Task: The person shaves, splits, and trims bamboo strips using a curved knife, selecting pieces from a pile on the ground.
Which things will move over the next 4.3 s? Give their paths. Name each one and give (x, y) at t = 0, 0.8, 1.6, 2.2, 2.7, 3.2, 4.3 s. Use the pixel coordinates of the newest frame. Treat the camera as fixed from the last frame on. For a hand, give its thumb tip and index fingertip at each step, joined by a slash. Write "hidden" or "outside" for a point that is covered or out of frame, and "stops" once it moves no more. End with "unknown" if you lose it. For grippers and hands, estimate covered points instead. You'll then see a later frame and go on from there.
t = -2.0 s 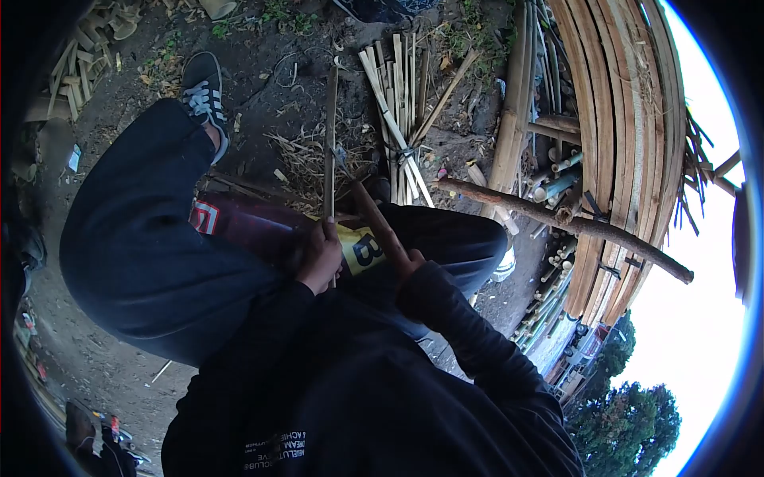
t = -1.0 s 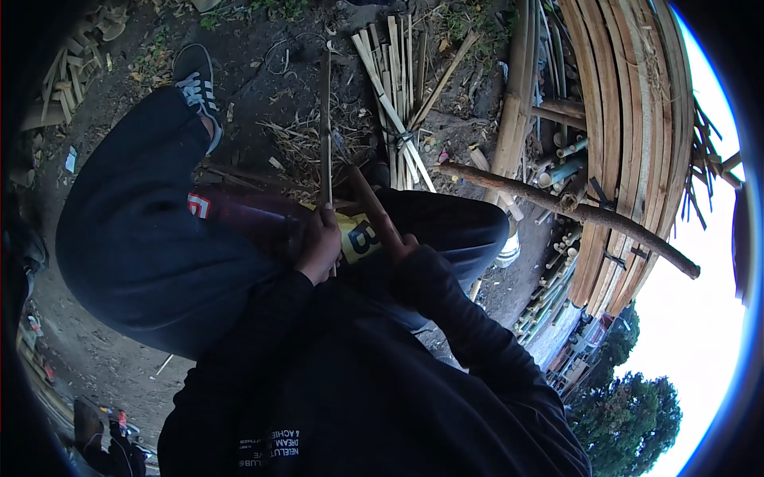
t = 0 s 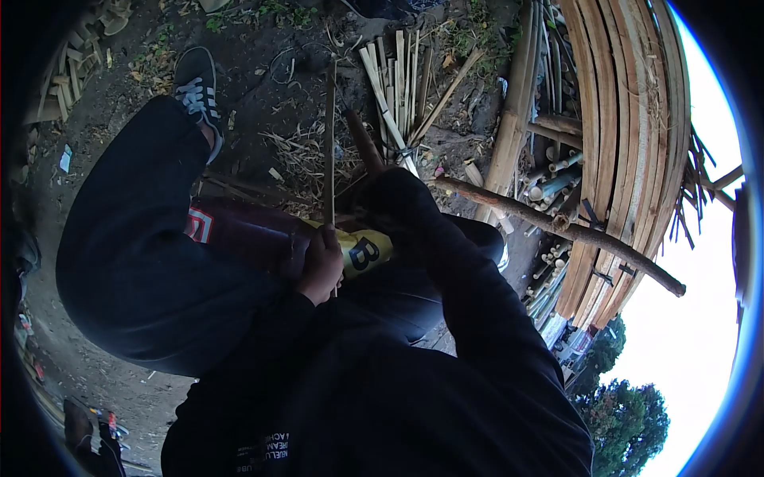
curved knife with wooden handle: (361, 135) (404, 195) (402, 212) (380, 219) (395, 219) (382, 200) (371, 168)
flat bamboo strip: (330, 165) (362, 177) (377, 171) (345, 158) (362, 148) (335, 170) (336, 163)
left hand: (332, 226)/(340, 240) (345, 238)/(346, 244) (348, 242)/(349, 251) (327, 229)/(322, 232) (333, 234)/(328, 235) (324, 233)/(318, 230) (334, 239)/(327, 231)
right hand: (378, 205)/(367, 176) (400, 252)/(405, 217) (402, 281)/(418, 236) (393, 291)/(407, 246) (403, 297)/(423, 251) (411, 270)/(410, 225) (405, 245)/(396, 202)

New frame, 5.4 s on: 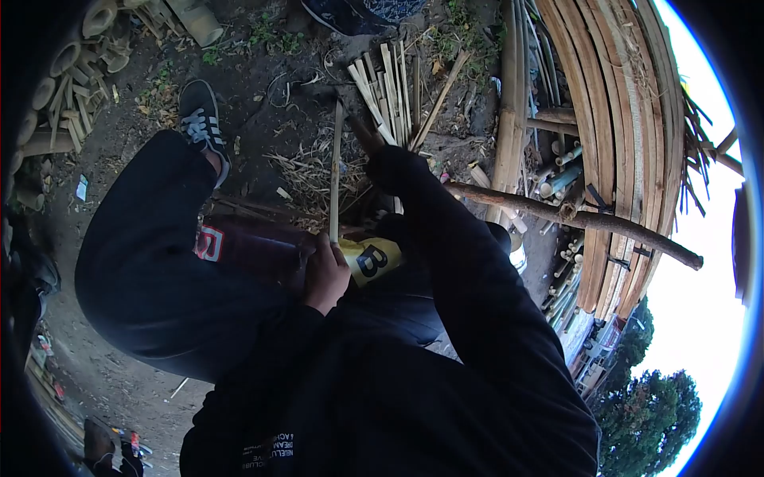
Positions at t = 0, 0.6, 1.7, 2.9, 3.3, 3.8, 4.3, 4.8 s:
curved knife with wooden handle: (359, 128) (501, 175) (509, 47) (386, 220) (390, 212) (383, 199) (371, 154) (392, 197)
flat bamboo strip: (335, 176) (413, 134) (596, 102) (405, 141) (392, 153) (371, 138) (364, 129) (358, 124)
left hand: (335, 245)/(329, 234) (361, 255)/(357, 255) (647, 102)/(624, 35) (382, 198)/(388, 190) (401, 228)/(397, 227) (387, 224)/(390, 224) (364, 226)/(382, 208) (378, 209)/(380, 217)
right hand: (378, 174)/(377, 147) (470, 257)/(483, 225) (440, 160)/(498, 119) (431, 332)/(433, 269) (436, 321)/(427, 258) (445, 291)/(425, 227) (425, 245)/(409, 181) (503, 297)/(459, 233)

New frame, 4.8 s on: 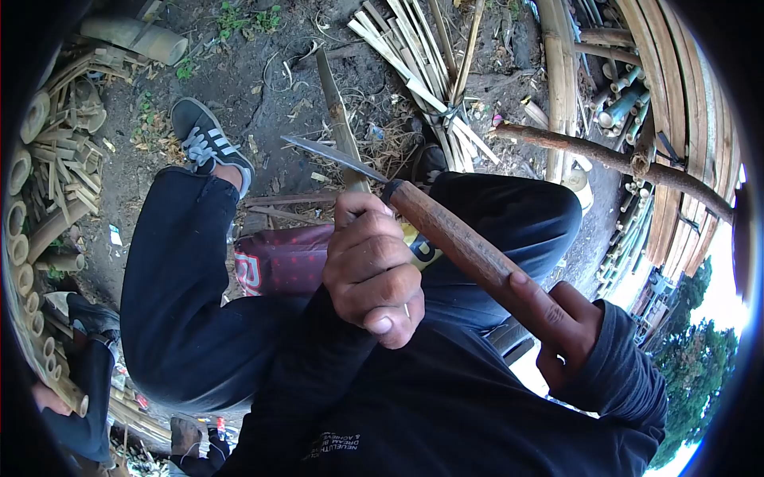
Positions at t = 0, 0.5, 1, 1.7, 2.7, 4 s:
curved knife with wooden handle: (430, 218) (442, 190) (453, 178) (431, 173) (232, 49) (375, 172)
flat bamboo strip: (347, 148) (343, 151) (349, 158) (334, 161) (328, 169) (300, 151)
left hand: (394, 309)/(411, 275) (407, 304)/(413, 276) (423, 295)/(410, 279) (407, 305)/(397, 281) (410, 304)/(394, 284) (299, 286)/(324, 267)
right hand: (567, 345)/(520, 277) (562, 304)/(513, 224) (602, 272)/(529, 197) (591, 262)/(508, 184) (324, 118)/(319, 74) (445, 264)/(430, 202)

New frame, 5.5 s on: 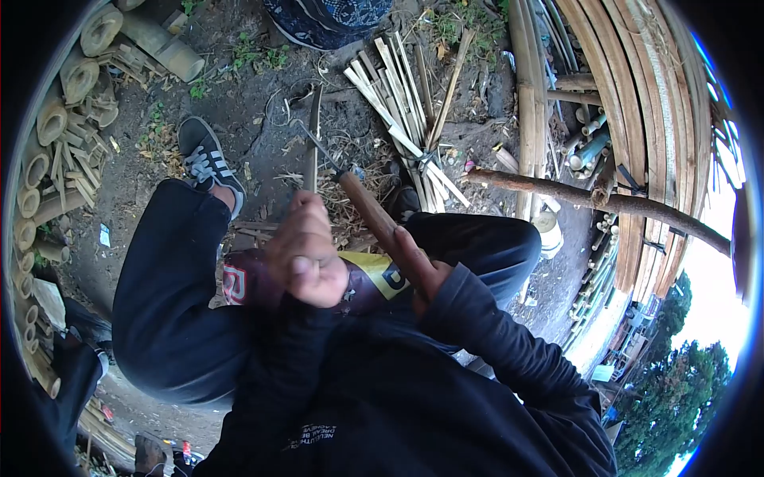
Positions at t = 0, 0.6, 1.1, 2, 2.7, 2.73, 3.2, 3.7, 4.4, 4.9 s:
curved knife with wooden handle: (363, 199) (359, 168) (344, 132) (340, 122) (336, 115) (336, 111) (373, 171) (388, 179) (387, 262) (382, 248)
flat bamboo strip: (310, 167) (320, 164) (309, 150) (310, 148) (313, 151) (315, 152) (324, 190) (342, 219) (330, 216) (330, 198)
left hand: (299, 257)/(320, 255) (349, 258)/(352, 257) (324, 249)/(337, 253) (323, 256)/(340, 252) (320, 253)/(337, 251) (322, 254)/(338, 251) (277, 263)/(297, 263) (297, 272)/(312, 264) (335, 263)/(344, 269) (348, 264)/(352, 271)
right hand: (414, 283)/(403, 218) (403, 246)/(395, 180) (386, 201)/(376, 141) (378, 198)/(372, 138) (360, 178)/(364, 125) (357, 171)/(360, 118) (392, 255)/(403, 208) (393, 254)/(411, 215) (417, 317)/(417, 282) (407, 305)/(405, 276)

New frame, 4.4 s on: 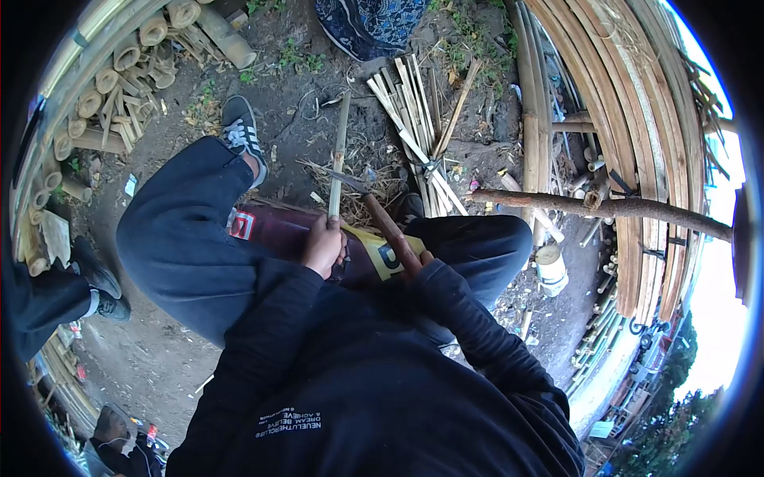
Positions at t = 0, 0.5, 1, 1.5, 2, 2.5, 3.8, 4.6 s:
curved knife with wooden handle: (381, 216) (379, 209) (372, 186) (374, 181) (371, 174) (420, 171) (456, 185) (443, 190)
flat bamboo strip: (338, 173) (341, 165) (344, 164) (346, 163) (346, 164) (347, 163) (407, 110) hidden
left hand: (336, 216)/(343, 224) (347, 223)/(350, 233) (349, 220)/(350, 228) (350, 216)/(349, 223) (354, 216)/(355, 224) (352, 214)/(358, 222) (349, 210)/(339, 203) (684, 106)/(677, 88)
right hand: (405, 276)/(407, 238) (396, 262)/(397, 236) (401, 249)/(400, 205) (412, 253)/(404, 212) (400, 243)/(397, 204) (424, 239)/(445, 203) (432, 247)/(454, 217) (422, 239)/(441, 211)

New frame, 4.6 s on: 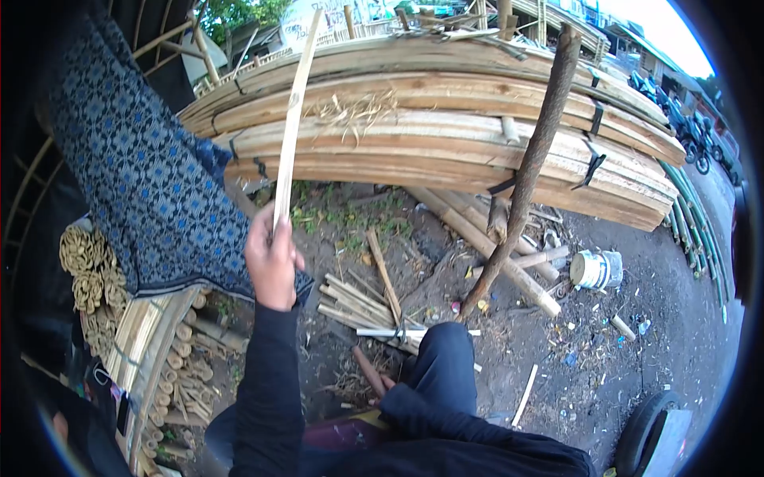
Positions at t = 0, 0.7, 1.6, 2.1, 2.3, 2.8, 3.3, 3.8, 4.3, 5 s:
curved knife with wooden handle: (364, 363) (376, 359) (393, 365) (401, 368) stops
left hand: (285, 218)/(284, 207) (409, 1)/(419, 7) (327, 292)/(327, 300) (354, 318)/(347, 319) (366, 329)/(360, 327) (338, 299)/(336, 294) (405, 332)/(405, 330) (407, 326)/(404, 321) (376, 309)/(374, 303) (371, 304)/(372, 299)
right hand: (368, 400)/(381, 372) (379, 394)/(394, 371) (367, 377)/(357, 374) (371, 384)/(360, 380) stops

